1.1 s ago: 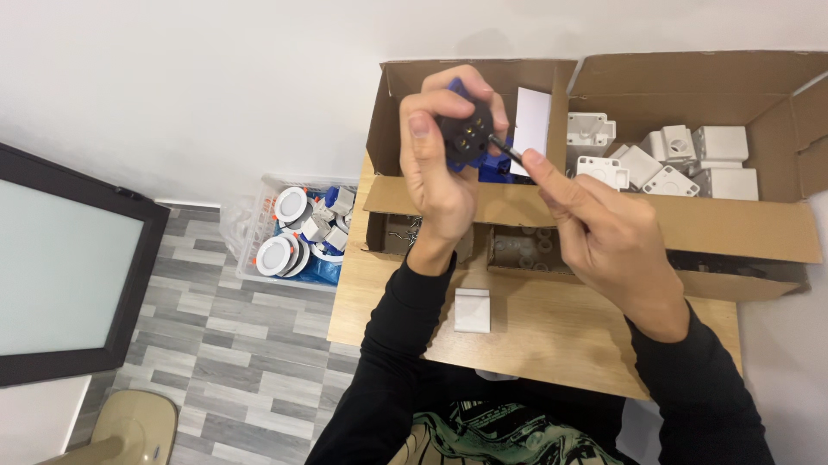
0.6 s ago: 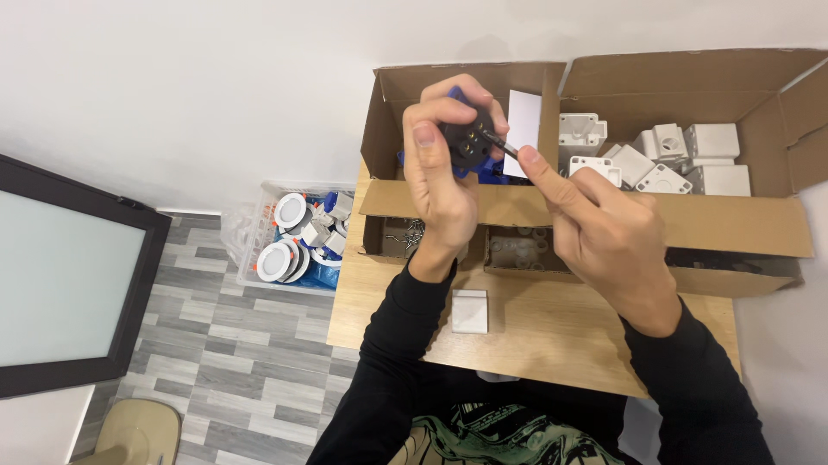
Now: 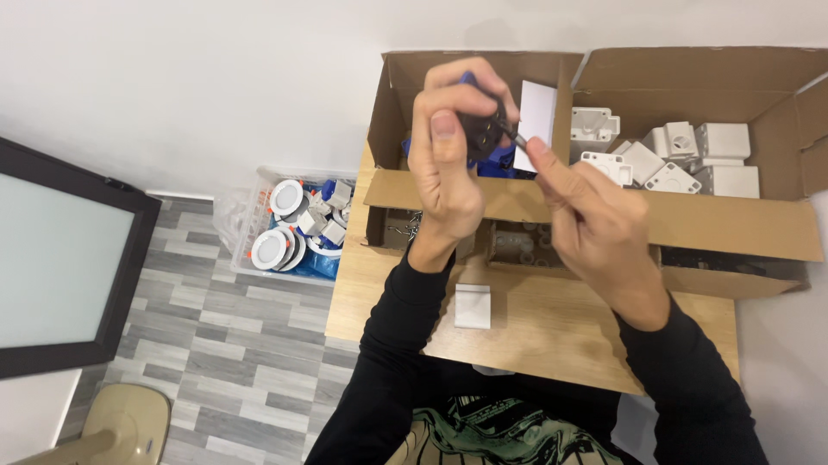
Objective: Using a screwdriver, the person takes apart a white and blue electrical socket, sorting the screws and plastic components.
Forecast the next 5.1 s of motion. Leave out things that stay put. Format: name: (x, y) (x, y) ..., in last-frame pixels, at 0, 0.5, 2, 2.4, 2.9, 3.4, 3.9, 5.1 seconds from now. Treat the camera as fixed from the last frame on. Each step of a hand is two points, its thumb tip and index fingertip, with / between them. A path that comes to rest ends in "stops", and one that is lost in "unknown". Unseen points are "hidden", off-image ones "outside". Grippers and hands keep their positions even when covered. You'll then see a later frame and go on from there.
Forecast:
blue and black socket with hinged lid: (481, 123) (441, 96) (578, 146) (575, 163) (576, 186) (572, 160) (567, 160) (590, 151)
orange-handled screwdriver: (524, 145) (703, 126) (655, 188) (656, 202) (709, 146) (659, 192) (649, 210) (679, 201)
left hand: (445, 119)/(487, 112) (441, 138)/(393, 23) (564, 116)/(625, 87) (557, 121)/(610, 125) (561, 144)/(617, 158) (552, 115)/(606, 112) (549, 121)/(607, 105) (594, 188)/(590, 110)
right hand: (551, 173)/(537, 147) (699, 133)/(718, 88) (553, 207)/(622, 121) (576, 191)/(598, 145) (682, 160)/(658, 212) (579, 205)/(600, 147) (555, 193)/(589, 158) (618, 163)/(633, 138)

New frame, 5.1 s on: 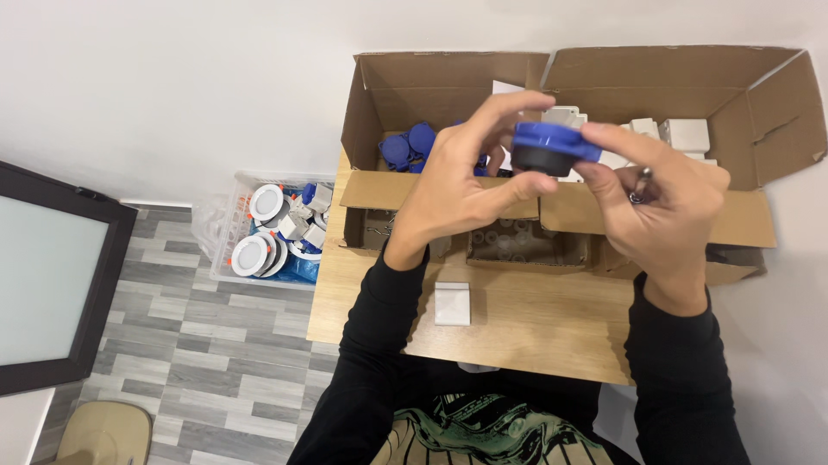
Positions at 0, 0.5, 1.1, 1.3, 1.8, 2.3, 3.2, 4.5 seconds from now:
blue and black socket with hinged lid: (552, 147) (554, 147) (541, 145) (547, 154) (562, 172) (549, 162) (536, 157) (498, 140)
orange-handled screwdriver: (638, 194) (639, 181) (640, 189) (634, 176) (654, 202) (642, 200) (612, 189) (619, 198)
left hand: (555, 183)/(550, 108) (553, 184)/(557, 121) (540, 177)/(551, 109) (543, 187)/(559, 140) (558, 221)/(566, 128) (545, 191)/(552, 140) (542, 192)/(542, 135) (532, 170)/(514, 100)
right hand: (581, 159)/(593, 134) (589, 155)/(596, 118) (583, 174)/(598, 120) (596, 164)/(595, 110) (605, 170)/(615, 145) (595, 177)/(600, 130) (575, 184)/(584, 105) (569, 164)/(575, 131)

